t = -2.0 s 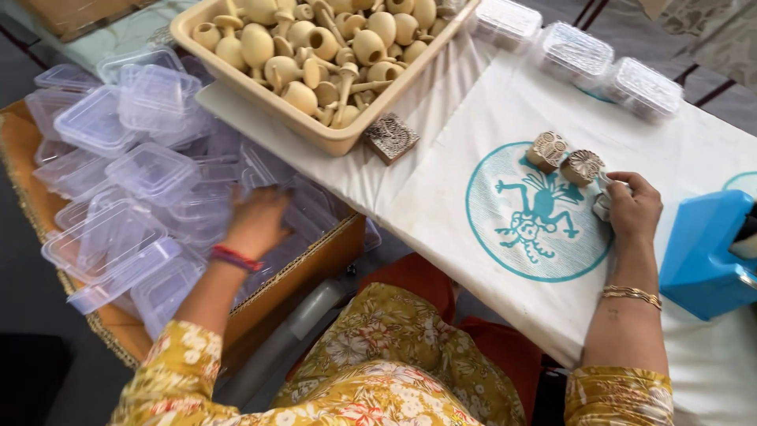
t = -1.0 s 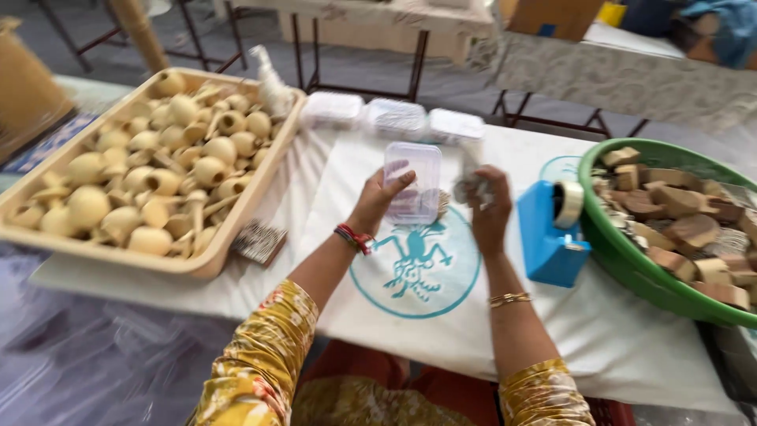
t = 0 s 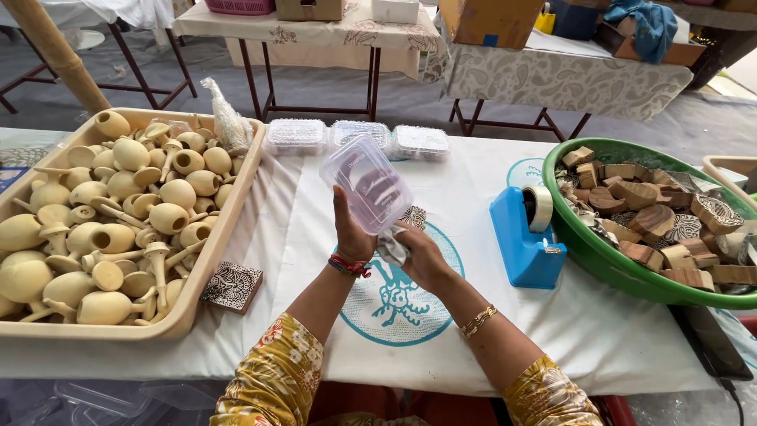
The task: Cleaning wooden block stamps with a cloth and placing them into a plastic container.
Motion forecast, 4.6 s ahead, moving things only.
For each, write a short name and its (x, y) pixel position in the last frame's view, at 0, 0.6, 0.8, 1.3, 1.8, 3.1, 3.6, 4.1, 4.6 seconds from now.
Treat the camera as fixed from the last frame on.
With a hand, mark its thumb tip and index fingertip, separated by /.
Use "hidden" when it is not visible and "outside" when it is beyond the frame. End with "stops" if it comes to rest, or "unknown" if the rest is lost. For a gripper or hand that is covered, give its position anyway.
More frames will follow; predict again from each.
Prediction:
clear plastic lidded container: (368, 185) (380, 187) (368, 183) (402, 204) (415, 220) (415, 207) (403, 209) (367, 191) (390, 201)
small grey-white cloth: (392, 247) (394, 260) (393, 261) (419, 203) (442, 192) (441, 194) (437, 192) (402, 224) (421, 206)
left hand: (334, 190)/(361, 165) (370, 207)/(369, 175) (365, 192)/(348, 161) (396, 196)/(405, 182) (405, 206)/(422, 198) (407, 200)/(394, 178) (400, 198)/(384, 193) (364, 175)/(353, 175) (391, 189)/(382, 181)
right hand: (396, 231)/(378, 228) (391, 239)/(381, 242) (390, 252)/(382, 254) (432, 215)/(419, 199) (440, 200)/(442, 178) (432, 210)/(433, 186) (430, 213)/(427, 187) (403, 226)/(397, 200) (427, 210)/(424, 184)

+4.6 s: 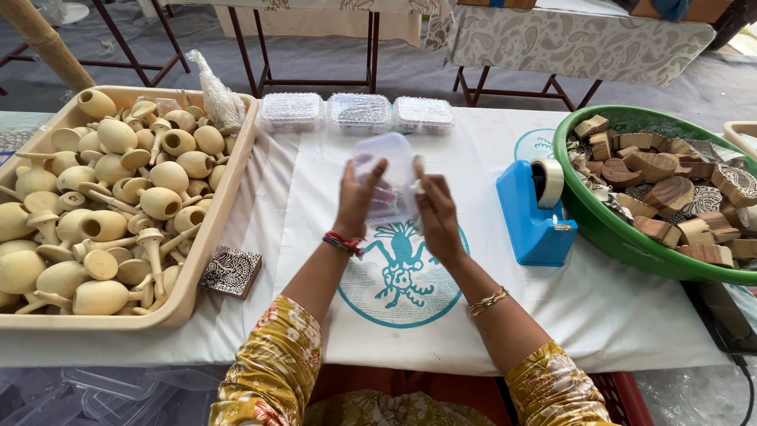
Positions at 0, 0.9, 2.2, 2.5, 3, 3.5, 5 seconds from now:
clear plastic lidded container: (386, 179) (362, 171) (409, 200) (366, 170) (411, 213) (400, 220) (397, 219)
small grey-white cloth: (418, 183) (398, 205) (441, 175) (401, 217) (447, 210) (445, 213) (438, 220)
left hand: (386, 166)/(377, 157) (361, 158)/(354, 150) (412, 189)/(406, 178) (360, 157)/(354, 149) (417, 203)/(409, 180) (406, 215)/(404, 186) (402, 226)/(404, 186)
right hand: (423, 188)/(420, 160) (404, 201)/(396, 173) (449, 180)/(443, 151) (404, 204)/(397, 173) (457, 177)/(429, 169) (446, 187)/(415, 183) (430, 192)/(406, 182)

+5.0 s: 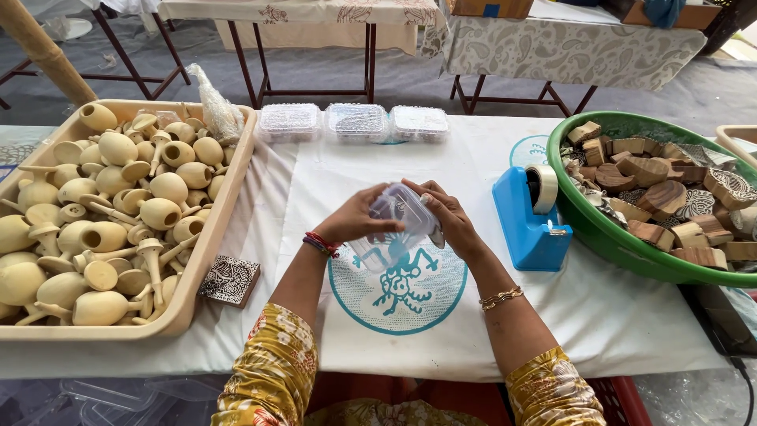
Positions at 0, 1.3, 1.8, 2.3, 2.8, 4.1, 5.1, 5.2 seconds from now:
clear plastic lidded container: (395, 225) (357, 176) (406, 209) (362, 176) (399, 194) (406, 193) (404, 185) (418, 192)
small grey-white cloth: (435, 225) (404, 208) (437, 192) (391, 221) (444, 190) (445, 193) (436, 204) (450, 197)
left hand: (400, 232)/(402, 192) (355, 160)/(349, 161) (412, 197)/(408, 195) (335, 168)/(343, 166) (383, 181)/(378, 163) (388, 180)/(388, 174) (377, 176)/(371, 174) (398, 188)/(387, 182)
right hand: (427, 197)/(403, 188) (411, 200)/(404, 183) (446, 181)/(437, 159) (378, 221)/(396, 177) (432, 189)/(429, 165) (454, 179)/(439, 159) (447, 183)/(439, 159) (462, 178)/(451, 162)

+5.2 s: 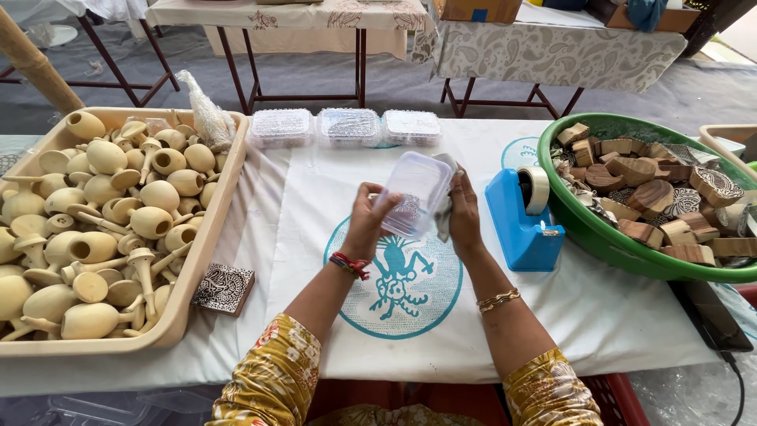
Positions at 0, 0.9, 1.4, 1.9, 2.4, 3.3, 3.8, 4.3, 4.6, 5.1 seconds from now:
clear plastic lidded container: (413, 195) (393, 185) (410, 187) (380, 171) (427, 202) (412, 198) (387, 185) (399, 191) (380, 180) (407, 199)
small grey-white cloth: (445, 199) (420, 222) (437, 230) (419, 198) (455, 168) (444, 173) (412, 214) (426, 185) (403, 224) (435, 172)
left hand: (393, 192)/(382, 185) (378, 186)/(370, 168) (393, 189)/(375, 160) (366, 175)/(351, 153) (413, 202)/(403, 178) (400, 196)/(392, 178) (369, 180)/(361, 165) (385, 191)/(376, 173) (362, 180)/(351, 164) (396, 198)/(389, 179)
right hand: (456, 180)/(444, 164) (426, 194)/(422, 165) (441, 182)/(420, 173) (442, 186)/(433, 164) (464, 173)/(471, 148) (451, 178)/(456, 150) (414, 199)/(413, 166) (432, 187)/(430, 161) (411, 197)/(406, 172) (448, 178)/(440, 155)

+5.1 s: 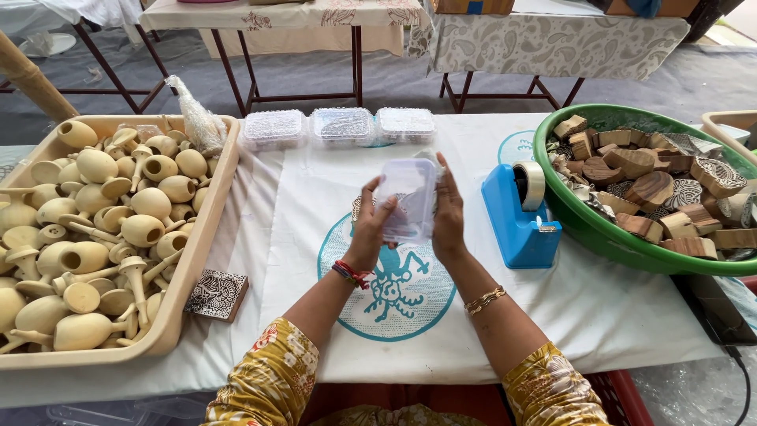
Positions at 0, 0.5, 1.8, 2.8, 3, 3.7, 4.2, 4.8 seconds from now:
clear plastic lidded container: (406, 200) (380, 185) (386, 185) (402, 191) (387, 197) (406, 197) (387, 204) (377, 188)
small grey-white cloth: (433, 172) (404, 224) (429, 183) (380, 177) (406, 165) (380, 180) (408, 170) (362, 196)
left hand: (394, 200)/(387, 180) (362, 182)/(354, 167) (375, 196)/(353, 166) (355, 185)/(373, 177) (358, 183)/(374, 177) (355, 189)/(376, 183) (358, 189)/(375, 183) (329, 173)/(350, 174)
right hand: (446, 178)/(438, 154) (407, 197)/(404, 170) (442, 176)/(432, 171) (380, 222)/(371, 189) (402, 201)/(401, 168) (380, 223)/(373, 191) (402, 205)/(403, 173) (370, 234)/(355, 211)

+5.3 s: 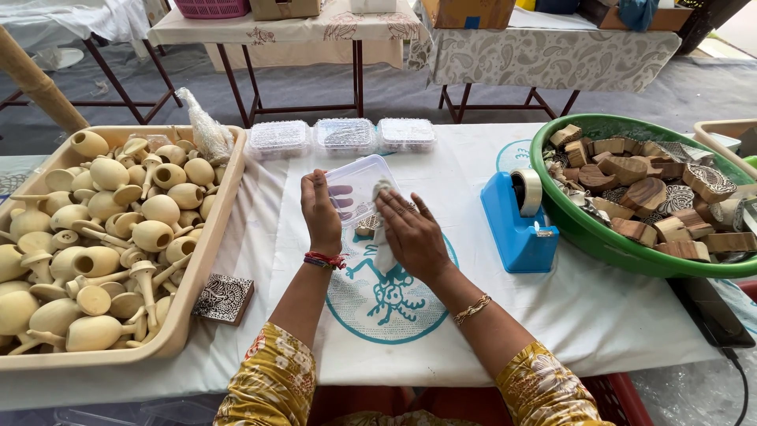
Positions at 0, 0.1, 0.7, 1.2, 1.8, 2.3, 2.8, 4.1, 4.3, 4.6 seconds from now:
clear plastic lidded container: (358, 189) (358, 190) (386, 208) (404, 205) (389, 207) (375, 197) (368, 191) (388, 205) (375, 199) (360, 191)
small grey-white cloth: (383, 219) (387, 220) (404, 181) (387, 197) (404, 186) (408, 211) (376, 223) (414, 209) (408, 210) (393, 225)
left hand: (316, 172)/(332, 177) (315, 172)/(330, 177) (356, 185)/(367, 189) (366, 192)/(376, 200) (369, 188)/(374, 190) (342, 181)/(351, 180) (324, 179)/(336, 178) (355, 185)/(364, 189) (338, 181)/(351, 181) (316, 178)/(331, 177)
right hand: (386, 222)/(377, 202) (393, 218)/(385, 196) (404, 206)/(402, 180) (382, 231)/(375, 207) (406, 213)/(397, 184) (410, 215)/(408, 189) (380, 240)/(369, 216) (416, 204)/(414, 181) (411, 211)/(409, 186) (398, 223)/(391, 200)

